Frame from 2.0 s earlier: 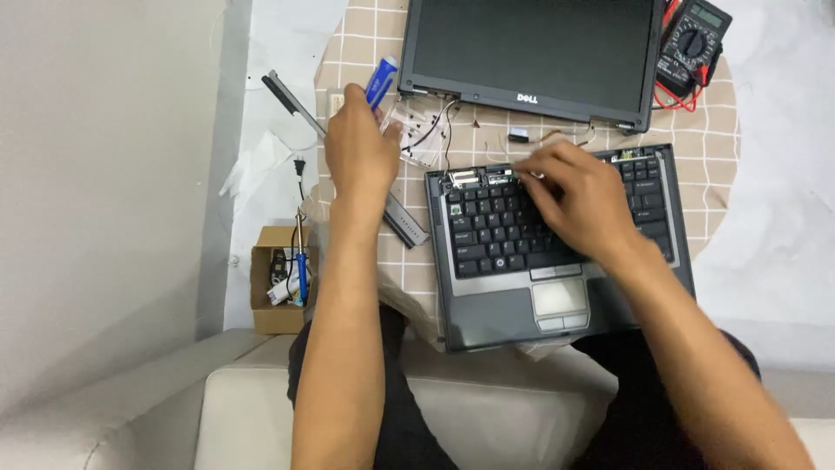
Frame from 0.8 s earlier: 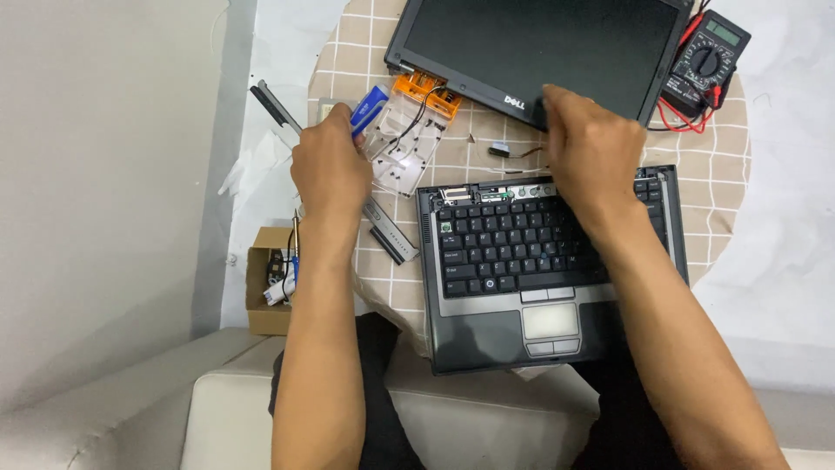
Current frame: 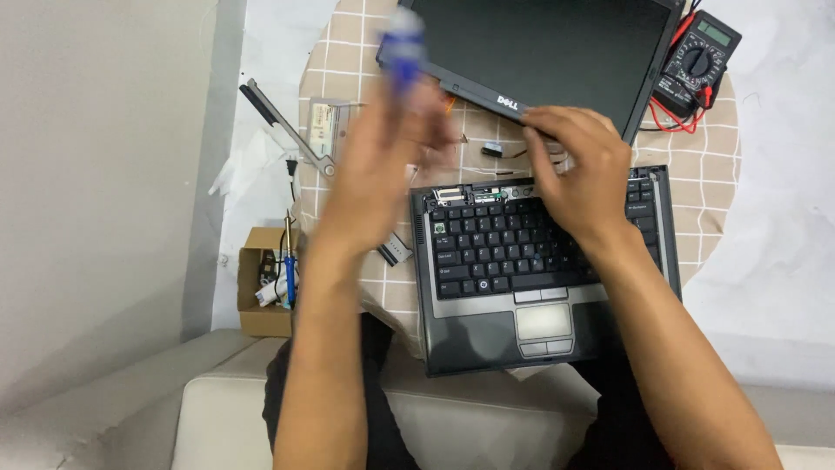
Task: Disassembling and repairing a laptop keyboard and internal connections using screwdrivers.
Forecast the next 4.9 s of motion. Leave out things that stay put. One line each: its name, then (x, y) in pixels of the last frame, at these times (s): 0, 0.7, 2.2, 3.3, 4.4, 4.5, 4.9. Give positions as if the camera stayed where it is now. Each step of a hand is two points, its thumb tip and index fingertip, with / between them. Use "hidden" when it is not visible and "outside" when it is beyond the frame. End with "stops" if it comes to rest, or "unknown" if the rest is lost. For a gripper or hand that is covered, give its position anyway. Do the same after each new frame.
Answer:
blue and grey screwdriver: (403, 65) (364, 73) (390, 85) (388, 84) (363, 78) stops
left hand: (422, 102)/(450, 107) (384, 71)/(376, 59) (412, 82)/(398, 70) (405, 80)/(399, 67) (385, 73)/(371, 68) stops
right hand: (531, 134)/(526, 119) (554, 145)/(550, 134) (538, 151)/(533, 138) stops

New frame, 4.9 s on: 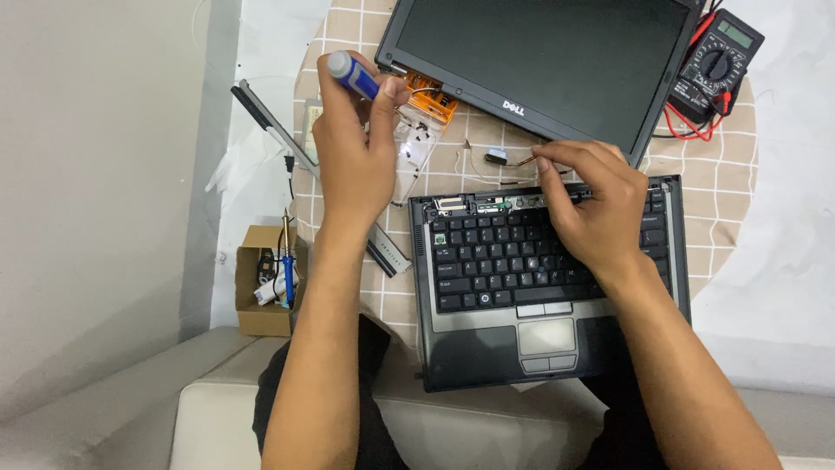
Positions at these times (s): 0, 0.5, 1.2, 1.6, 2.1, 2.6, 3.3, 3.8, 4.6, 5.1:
blue and grey screwdriver: (365, 86) (374, 87) (407, 93) (437, 98) (441, 99) (439, 100) (426, 93) (397, 86) (244, 77) (293, 87)
tiny screw: hidden hidden (509, 140) (537, 147) (545, 147) (543, 148) (534, 140) (512, 128) hidden hidden
left hand: (388, 86)/(374, 68) (396, 88)/(384, 74) (399, 79)/(398, 58) (427, 84)/(424, 62) (426, 84)/(424, 62) (420, 85)/(420, 67) (407, 79)/(407, 50) (377, 69)/(372, 44) (262, 65)/(250, 52) (314, 80)/(307, 72)
right hand: (545, 164)/(539, 150) (544, 163)/(538, 149) (516, 175)/(523, 142) (535, 165)/(536, 144) (543, 161)/(553, 143) (535, 171)/(550, 158) (538, 167)/(559, 158) (529, 164)/(542, 155) (423, 151)/(414, 137) (426, 122)/(404, 68)

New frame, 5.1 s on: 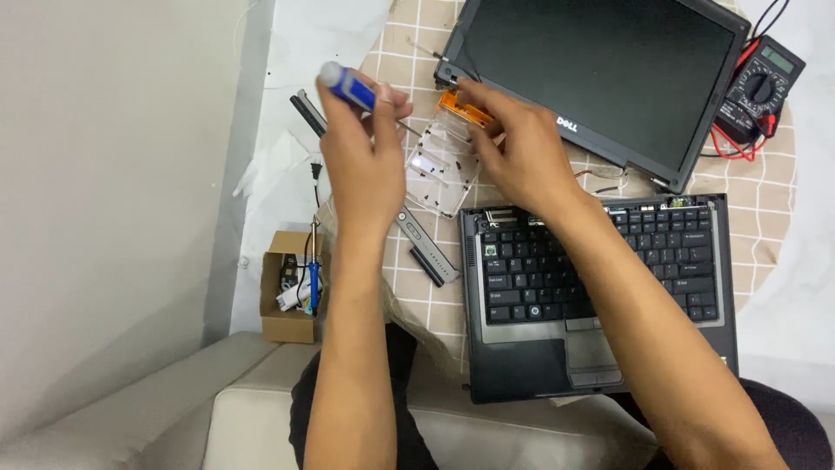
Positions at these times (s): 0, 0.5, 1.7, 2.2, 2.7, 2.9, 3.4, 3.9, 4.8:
blue and grey screwdriver: (363, 97) (382, 103) (370, 100) (375, 97) (400, 107) (399, 106) (421, 116) (508, 127) (587, 128)
tiny screw: hidden hidden (480, 138) (499, 158) (523, 163) (527, 155) (540, 141) hidden hidden
left hand: (384, 91)/(376, 82) (408, 102)/(391, 90) (344, 81)/(349, 66) (339, 79)/(351, 50) (372, 91)/(375, 56) (371, 91)/(370, 57) (400, 111)/(387, 82) (534, 135)/(525, 92) (620, 144)/(599, 112)
right hand: (479, 133)/(462, 80) (463, 153)/(448, 113) (489, 165)/(489, 134) (520, 172)/(509, 155) (533, 162)/(520, 145) (537, 161)/(523, 144) (543, 152)/(535, 136) (607, 170)/(587, 161) (635, 196)/(603, 182)

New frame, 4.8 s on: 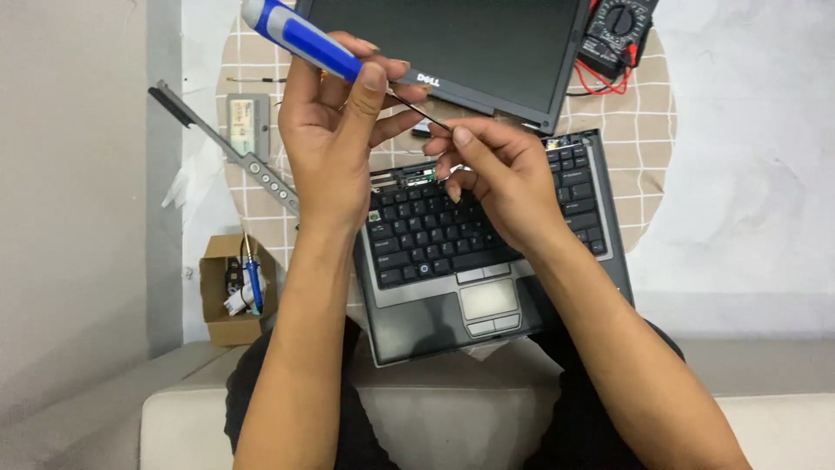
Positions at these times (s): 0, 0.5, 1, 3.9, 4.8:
blue and grey screwdriver: (347, 67) (282, 61) (257, 64) (268, 77) (355, 77)
tiny screw: hidden (406, 132) (378, 127) hidden (453, 134)
left hand: (375, 76)/(363, 52) (271, 58)/(279, 35) (231, 56)/(250, 28) (290, 83)/(274, 63) (339, 69)/(361, 56)
right hand: (462, 135)/(438, 127) (491, 99)/(429, 110) (466, 104)/(420, 114) (604, 333)/(601, 354) (445, 146)/(453, 130)

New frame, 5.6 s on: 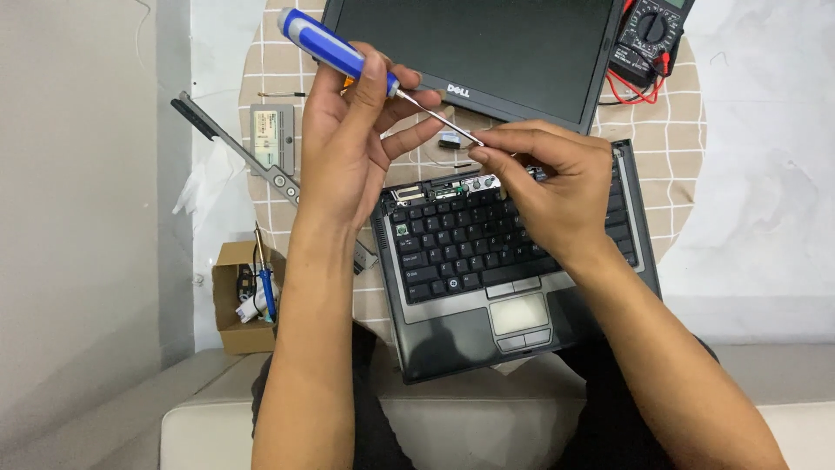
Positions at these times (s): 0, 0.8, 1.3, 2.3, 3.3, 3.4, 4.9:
blue and grey screwdriver: (378, 80) (315, 107) (305, 126) (376, 145) (379, 147) (382, 150) hidden
left hand: (369, 70)/(380, 57) (341, 117)/(334, 64) (337, 138)/(326, 86) (384, 174)/(388, 142) (387, 176)/(389, 143) (388, 180)/(391, 150) (411, 199)/(382, 140)
right hand: (474, 154)/(477, 139) (435, 166)/(428, 153) (413, 189)/(401, 165) (376, 159)/(355, 97) (380, 161)/(362, 105) (383, 166)/(357, 107) (379, 177)/(402, 133)

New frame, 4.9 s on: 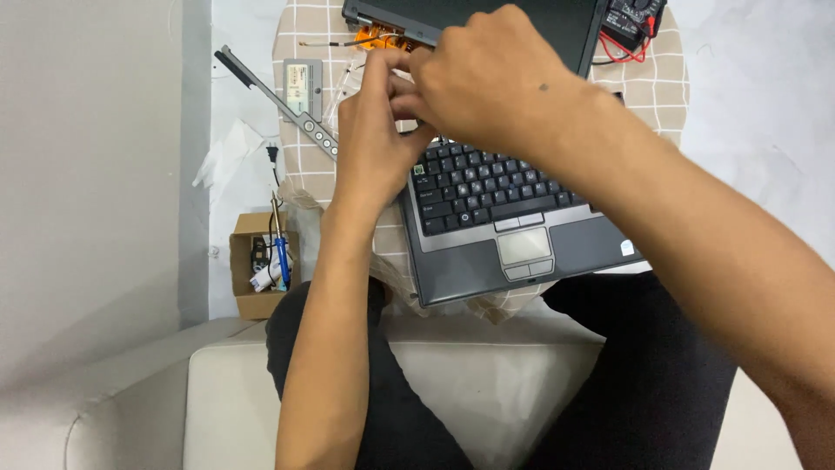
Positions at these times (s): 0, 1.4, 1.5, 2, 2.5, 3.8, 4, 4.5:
blue and grey screwdriver: hidden hidden hidden hidden (422, 77) (311, 55) (316, 53) (329, 55)
left hand: (431, 131)/(412, 65) (429, 136)/(404, 67) (421, 133)/(402, 73) (425, 133)/(402, 70) (427, 122)/(412, 82) (340, 64)/(301, 42) (341, 63)/(306, 41) (353, 64)/(320, 42)
right hand: (407, 103)/(426, 68) (410, 104)/(418, 77) (405, 116)/(412, 73) (407, 104)/(414, 71) (403, 98)/(420, 32) (426, 159)/(430, 152) (427, 155)/(431, 150) (430, 162)/(427, 158)

